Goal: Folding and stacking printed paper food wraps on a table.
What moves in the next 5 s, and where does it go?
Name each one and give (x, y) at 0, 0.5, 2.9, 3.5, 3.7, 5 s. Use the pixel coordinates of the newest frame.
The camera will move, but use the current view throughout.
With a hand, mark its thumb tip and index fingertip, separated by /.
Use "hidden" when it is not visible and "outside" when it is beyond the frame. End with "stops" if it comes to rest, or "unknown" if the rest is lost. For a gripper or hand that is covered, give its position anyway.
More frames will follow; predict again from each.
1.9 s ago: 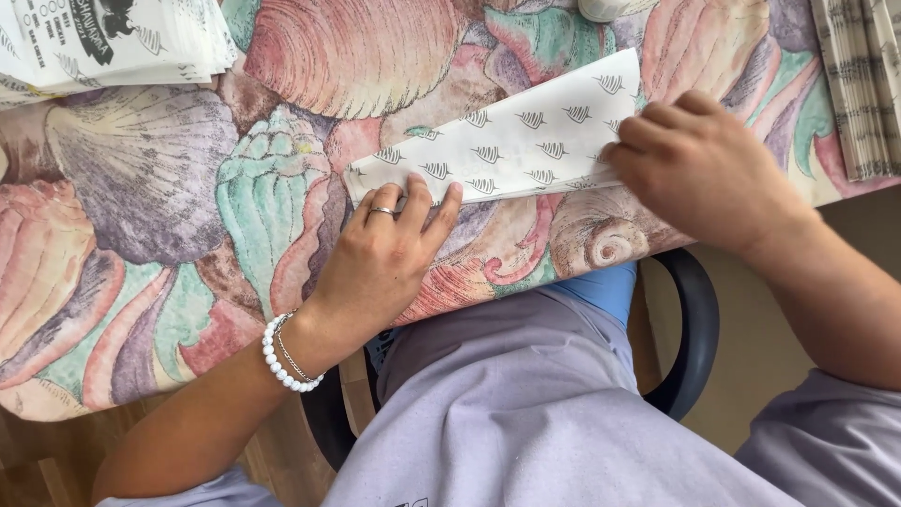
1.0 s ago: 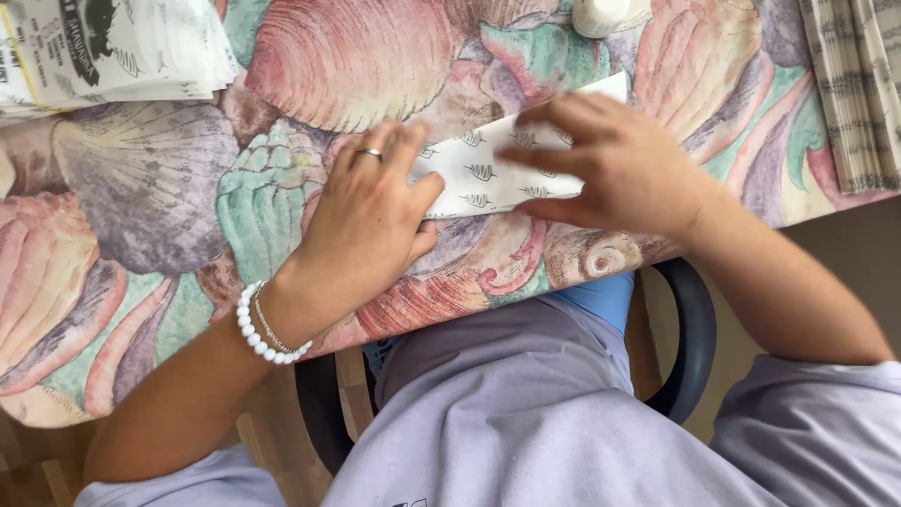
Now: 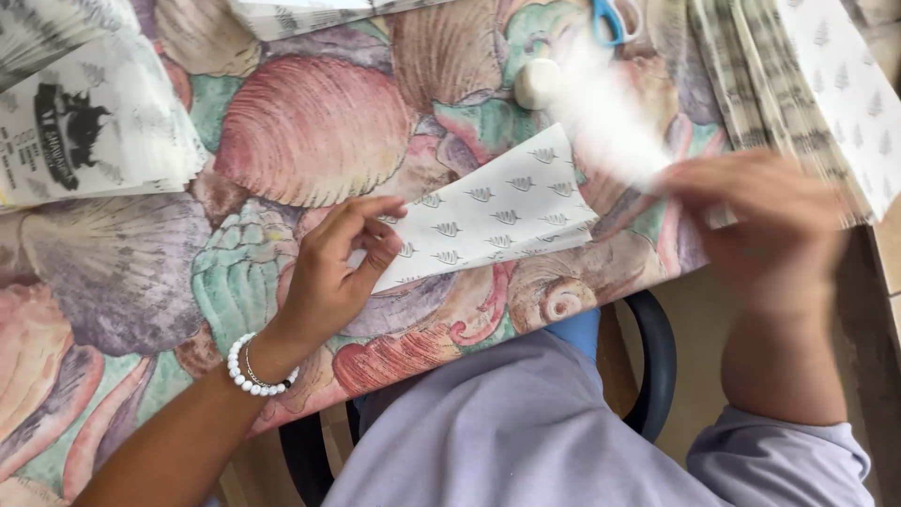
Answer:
folded white leaf-print paper wrap: (481, 214) (500, 139) stops
folded white leaf-print paper wrap: (608, 120) (474, 230) (496, 184) (552, 151) (556, 147) (516, 164)
folded white leaf-print paper wrap: hidden hidden hidden (828, 76) (823, 76) (537, 241)
left hand: (396, 246)/(400, 206) (400, 256)/(413, 242) (411, 282)/(417, 283) (452, 269)/(474, 257) (455, 274)/(475, 262) (438, 235)/(425, 227)
right hand: (682, 192)/(674, 185) (512, 216)/(524, 185) unknown

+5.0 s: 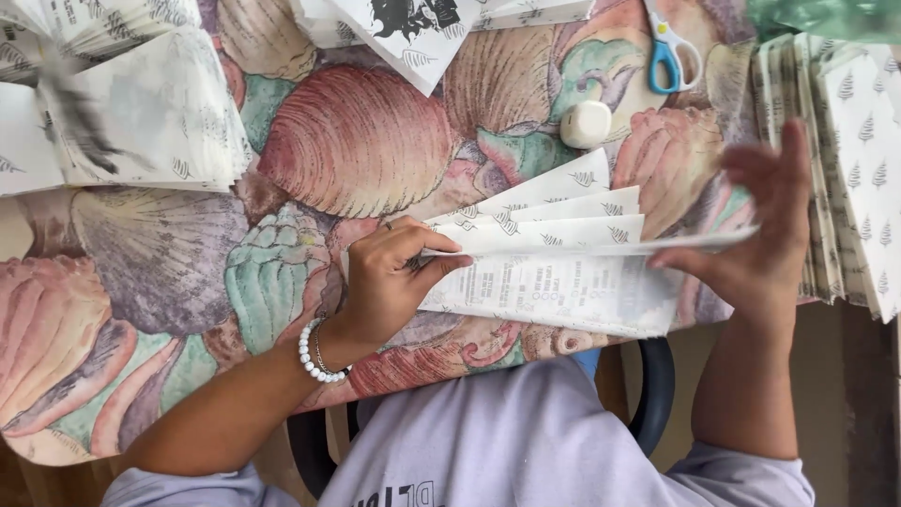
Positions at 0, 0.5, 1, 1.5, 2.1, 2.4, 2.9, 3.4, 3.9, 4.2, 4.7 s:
folded white leaf-print paper wrap: (556, 210) (554, 209) (561, 201) (568, 192) (568, 192) (568, 192) (568, 192) hidden hidden hidden hidden
folded white leaf-print paper wrap: (542, 234) (541, 232) (505, 233) (537, 217) (541, 206) (541, 206) (541, 206) hidden hidden hidden hidden
folded white leaf-print paper wrap: (563, 282) (632, 282) (628, 283) (624, 284) (597, 281) (575, 285) (577, 289) hidden hidden hidden hidden
bunch of folded leaf-print paper wraps: hidden hidden hidden hidden hidden hidden hidden (523, 295) (449, 242) (448, 237) (455, 228)
left hand: (466, 259)/(455, 250) (450, 262)/(473, 258) (458, 266)/(466, 255) (453, 259)/(504, 245) (484, 294)/(491, 291) (481, 294)/(495, 283) (501, 352)/(545, 244) (478, 309)/(493, 221) (432, 263)/(411, 165) (423, 247)/(447, 177) (432, 211)/(438, 165)
right hand: (653, 258)/(785, 128) (814, 239)/(807, 227) unknown

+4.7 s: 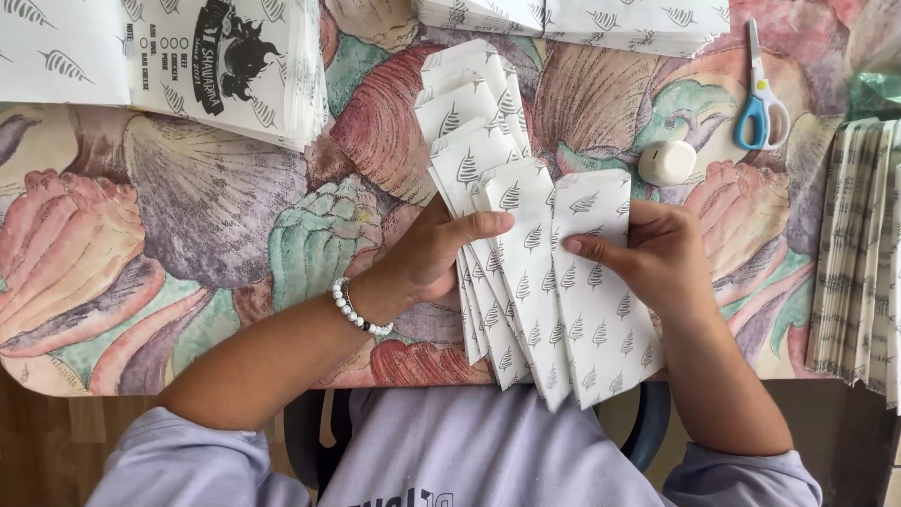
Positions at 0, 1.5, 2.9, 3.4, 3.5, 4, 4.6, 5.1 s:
bunch of folded leaf-print paper wraps: (524, 239) (539, 245) (538, 239) (506, 233) (533, 232) (505, 223) (503, 216) (501, 216)
left hand: (511, 219)/(520, 173) (505, 204)/(492, 166) (489, 201)/(488, 178) (486, 200)/(488, 173) (476, 191)/(487, 179) (509, 229)/(497, 168) (484, 205)/(488, 171) (484, 208)/(485, 177)
right hand: (555, 250)/(574, 228) (608, 229)/(616, 206) (605, 229)/(628, 178) (548, 226)/(563, 207) (589, 222)/(610, 187) (516, 206)/(516, 184) (525, 201)/(533, 182) (523, 220)/(527, 183)

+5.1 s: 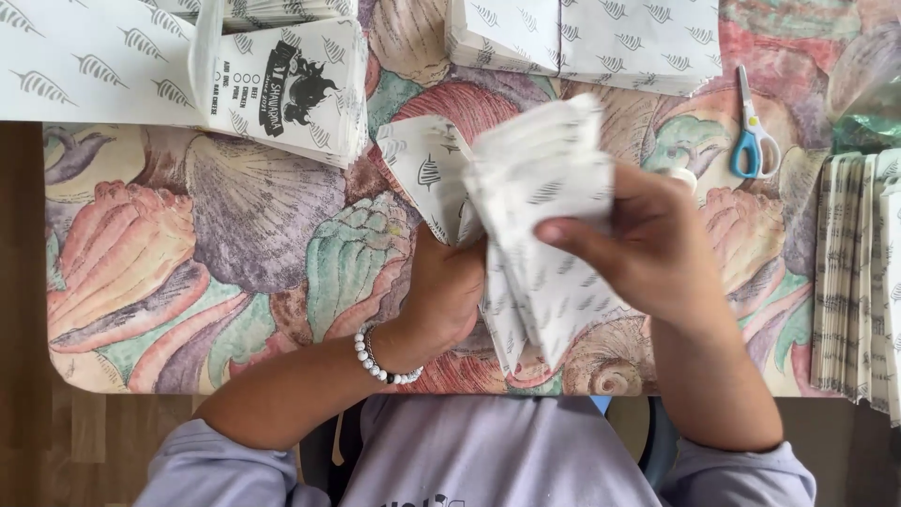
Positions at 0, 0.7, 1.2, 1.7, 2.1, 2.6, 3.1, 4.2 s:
bunch of folded leaf-print paper wraps: (524, 225) (515, 218) (525, 217) (577, 215) (568, 197) (601, 199) (542, 235) (497, 217)
left hand: (509, 218)/(508, 192) (505, 218)/(505, 185) (513, 222)/(505, 190) (487, 202)/(504, 189) (514, 222)/(550, 203) (573, 250)/(555, 191) (539, 282)/(535, 249) (503, 217)/(498, 184)
right hand: (545, 228)/(548, 197) (525, 206)/(522, 171) (548, 216)/(550, 173) (614, 184)/(631, 176) (593, 180)/(602, 169) (598, 250)/(668, 157) (613, 289)/(614, 211) (534, 239)/(553, 212)

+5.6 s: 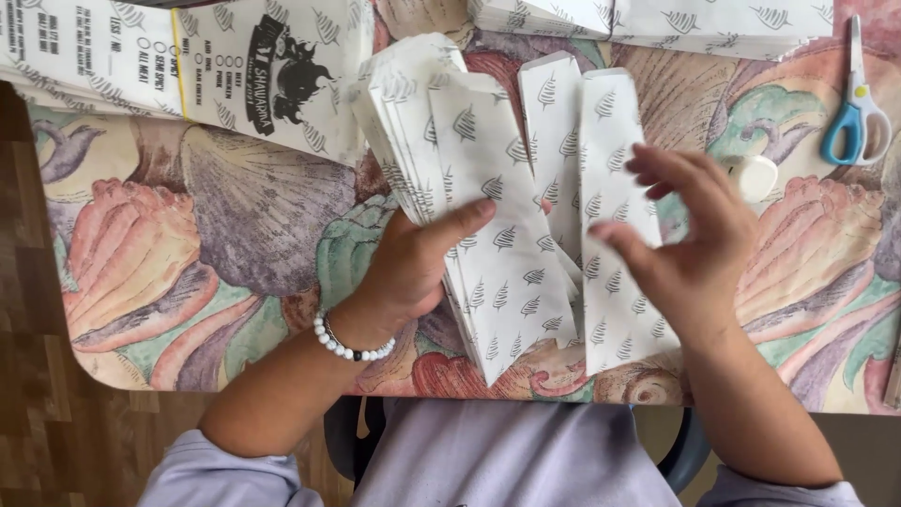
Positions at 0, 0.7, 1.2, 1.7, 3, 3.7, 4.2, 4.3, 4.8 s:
bunch of folded leaf-print paper wraps: (472, 211) (458, 229) (504, 234) (510, 240) (482, 221) (489, 234) (489, 233) (485, 240) (535, 275)
folded white leaf-print paper wrap: (617, 218) (660, 221) hidden hidden hidden hidden hidden hidden hidden
folded white leaf-print paper wrap: (504, 239) (613, 237) hidden hidden hidden hidden hidden hidden hidden
folded white leaf-print paper wrap: hidden (483, 243) (564, 244) (601, 207) hidden hidden hidden hidden hidden
folded white leaf-print paper wrap: hidden hidden hidden (546, 265) (597, 282) (610, 288) (615, 277) (630, 268) (643, 263)
left hand: (489, 215)/(492, 183) (475, 195)/(503, 166) (527, 206)/(530, 169) (547, 203)/(535, 193) (540, 230)/(507, 164) (535, 221)/(497, 157) (525, 209)/(491, 151) (491, 204)/(478, 157) (555, 255)/(575, 222)
right hand: (588, 236)/(627, 156) (630, 208)/(664, 154) (584, 221)/(606, 167) (601, 223)/(610, 208) (644, 258)/(629, 212) (707, 398)/(700, 373) (701, 348)/(698, 338) (746, 335)/(704, 325) (704, 436)/(678, 346)

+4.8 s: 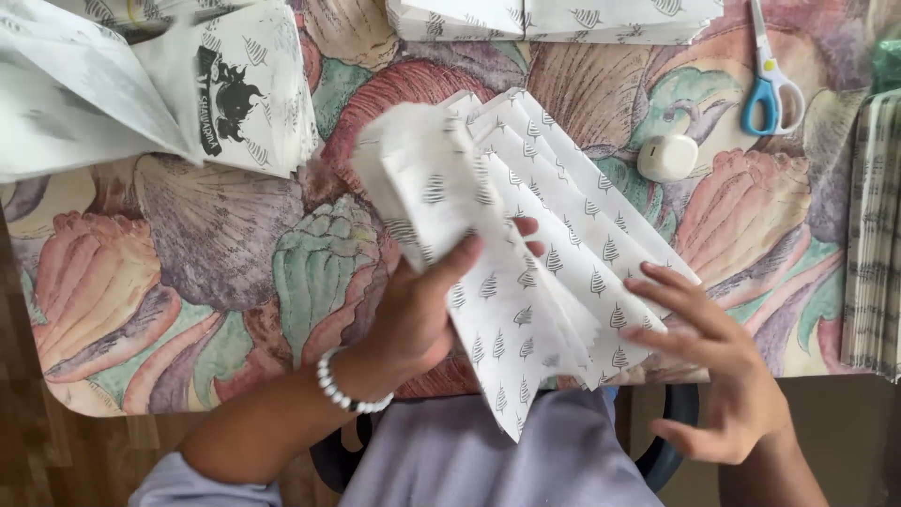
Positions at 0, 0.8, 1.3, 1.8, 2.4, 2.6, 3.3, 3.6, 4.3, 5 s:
bunch of folded leaf-print paper wraps: (472, 268) (503, 269) (417, 271) (442, 274) (419, 254) (424, 250) (401, 258) (407, 260) (412, 254) (423, 252)
folded white leaf-print paper wrap: hidden (543, 305) (576, 287) (571, 233) hidden hidden hidden hidden hidden hidden
folded white leaf-print paper wrap: hidden hidden hidden (471, 273) (554, 255) (531, 224) hidden hidden hidden hidden
folded white leaf-print paper wrap: hidden hidden hidden hidden hidden (447, 241) (549, 240) (557, 241) (579, 240) (556, 239)
left hand: (484, 245)/(508, 214) (520, 238)/(504, 192) (443, 266)/(457, 264) (492, 275)/(466, 214) (443, 241)/(410, 185) (470, 252)/(436, 183) (430, 242)/(414, 215) (431, 241)/(422, 226) (441, 238)/(430, 220) (457, 250)/(440, 208)
right hand: (655, 411)/(625, 326) (560, 260)/(581, 253) (580, 237)/(591, 236) (508, 301)/(528, 267) (550, 269)/(575, 190) (489, 309)/(510, 276) (564, 206)/(576, 210) (547, 223)/(581, 198) (595, 220)/(595, 200) (560, 218)/(590, 151)

